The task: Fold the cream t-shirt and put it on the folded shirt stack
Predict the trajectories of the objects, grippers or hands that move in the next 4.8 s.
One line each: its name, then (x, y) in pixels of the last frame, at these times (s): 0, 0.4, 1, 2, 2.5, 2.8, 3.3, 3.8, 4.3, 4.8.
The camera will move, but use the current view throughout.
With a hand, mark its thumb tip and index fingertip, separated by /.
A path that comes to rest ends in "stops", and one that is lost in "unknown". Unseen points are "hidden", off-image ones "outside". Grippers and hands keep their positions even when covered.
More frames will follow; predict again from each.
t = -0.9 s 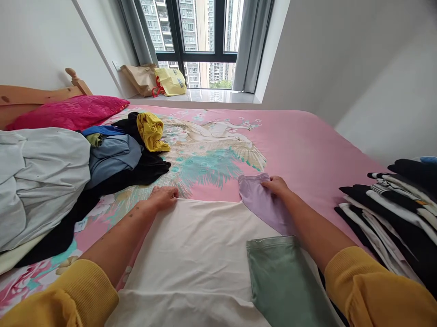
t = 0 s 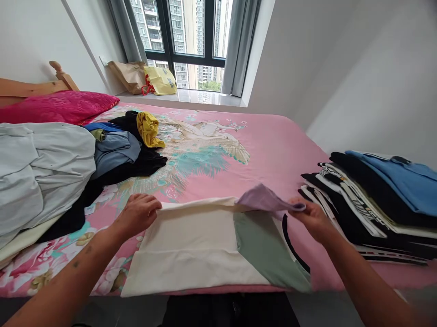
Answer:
cream t-shirt with lilac and green sleeves: (215, 243) (214, 249) (209, 255) (211, 250) (216, 250) (215, 252) (213, 253) (214, 247) (220, 250) (227, 254)
left hand: (156, 210)/(161, 211) (152, 232)/(159, 231) (145, 234)/(152, 227) (155, 231)/(161, 229) (157, 233)/(162, 229) (154, 230)/(160, 226) (154, 225)/(165, 219) (173, 225)/(174, 209) (249, 269)/(258, 260) (288, 255)/(288, 249)
right hand: (286, 210)/(284, 208) (283, 254)/(275, 247) (273, 267)/(261, 264) (247, 237)/(248, 232) (252, 266)/(248, 251) (267, 247)/(261, 240) (258, 238)/(252, 236) (260, 223)/(267, 210) (305, 264)/(292, 253) (304, 257)/(299, 256)

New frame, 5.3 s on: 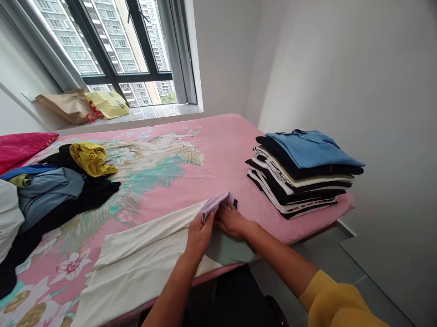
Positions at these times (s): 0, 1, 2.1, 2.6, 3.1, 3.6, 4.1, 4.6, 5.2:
left hand: (215, 213)/(218, 211) (228, 256)/(228, 235) (205, 219)/(213, 211) (215, 217)/(208, 202) (214, 217)/(208, 203) (208, 266)/(216, 255) (206, 257)/(213, 257) (203, 250)/(208, 250) (234, 246)/(234, 243)
right hand: (217, 223)/(211, 212) (229, 203)/(228, 191) (229, 194)/(224, 189) (224, 199)/(226, 189) (220, 212)/(220, 199) (235, 205)/(230, 205) (225, 194)/(230, 201) stops

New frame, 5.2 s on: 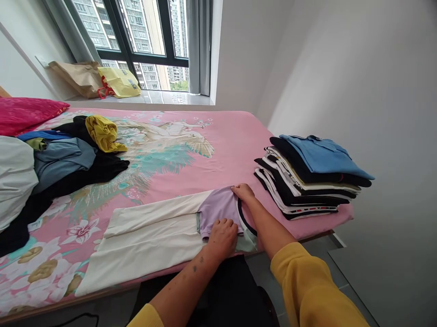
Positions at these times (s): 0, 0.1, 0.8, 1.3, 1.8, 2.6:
cream t-shirt with lilac and green sleeves: (174, 233) (175, 233) (172, 233) (179, 241) (173, 249) (171, 250)
left hand: (238, 234)/(237, 231) (238, 231)/(239, 231) (204, 243)/(200, 219) (84, 279)/(77, 272) (77, 298)/(72, 307) (79, 295)/(87, 296)
right hand: (232, 188)/(235, 194) (232, 188)/(235, 194) (209, 210)/(213, 195) (170, 235)/(168, 219) (107, 262)/(105, 245) (108, 256)/(110, 240)

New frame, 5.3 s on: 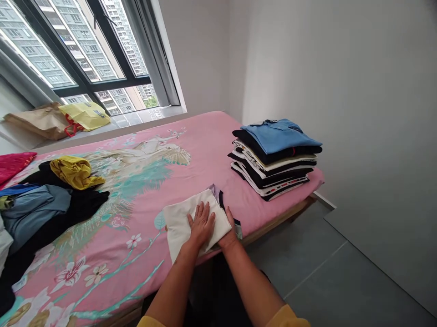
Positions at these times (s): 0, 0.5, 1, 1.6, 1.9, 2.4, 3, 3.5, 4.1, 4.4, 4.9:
cream t-shirt with lilac and green sleeves: (198, 223) (199, 227) (195, 231) (193, 231) (195, 232) (195, 230) (194, 233) (133, 180) (166, 230) (171, 250) (176, 244)
left hand: (212, 213)/(209, 202) (218, 224)/(209, 208) (206, 251)/(200, 231) (169, 272)/(168, 261) (176, 269)/(178, 280) (172, 265)/(165, 259) (173, 262)/(176, 256) (103, 209)/(101, 209) (139, 276)/(148, 267) (135, 309)/(145, 294) (157, 246)/(144, 237)
right hand: (225, 207)/(209, 205) (246, 217)/(242, 214) (172, 236)/(161, 233) (172, 216)/(169, 212) (176, 220)/(173, 216) (165, 237)/(161, 226) (176, 218)/(173, 218) (157, 166)/(155, 162) (205, 228)/(192, 227) (213, 243)/(201, 245) (183, 225)/(186, 211)

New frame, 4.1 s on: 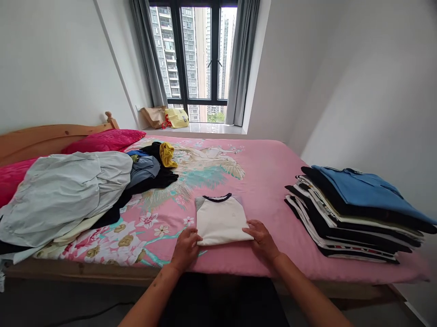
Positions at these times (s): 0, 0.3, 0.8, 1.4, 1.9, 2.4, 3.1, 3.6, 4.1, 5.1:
cream t-shirt with lilac and green sleeves: (222, 221) (225, 238) (222, 237) (225, 237) (226, 237) (226, 237) (227, 239) stops
left hand: (196, 244)/(202, 241) (190, 266)/(199, 260) (210, 229)/(201, 217) (195, 275)/(191, 262) (204, 272)/(201, 269) (205, 268)/(207, 267) (205, 268)/(198, 284) (199, 221)/(195, 232) (198, 210)/(194, 215) (208, 228)/(198, 216)
right hand: (254, 237)/(243, 230) (263, 254)/(251, 250) (234, 224)/(237, 214) (256, 266)/(264, 249) (259, 268)/(259, 261) (256, 261)/(256, 264) (257, 261)/(264, 274) (244, 224)/(246, 231) unknown

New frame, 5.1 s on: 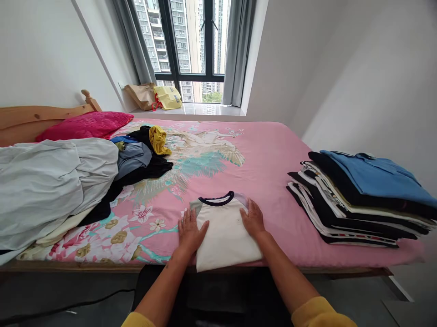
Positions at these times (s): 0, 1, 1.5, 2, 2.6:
cream t-shirt with lilac and green sleeves: (224, 233) (224, 232) (236, 240) (378, 206) (371, 164)
left hand: (206, 221)/(195, 209) (207, 228)/(205, 225) (210, 229)/(215, 226) (356, 180)/(344, 176) (365, 145)/(358, 148)
right hand: (242, 209)/(247, 199) (244, 221)/(244, 219) (273, 225)/(259, 216) outside (428, 156)/(416, 156)

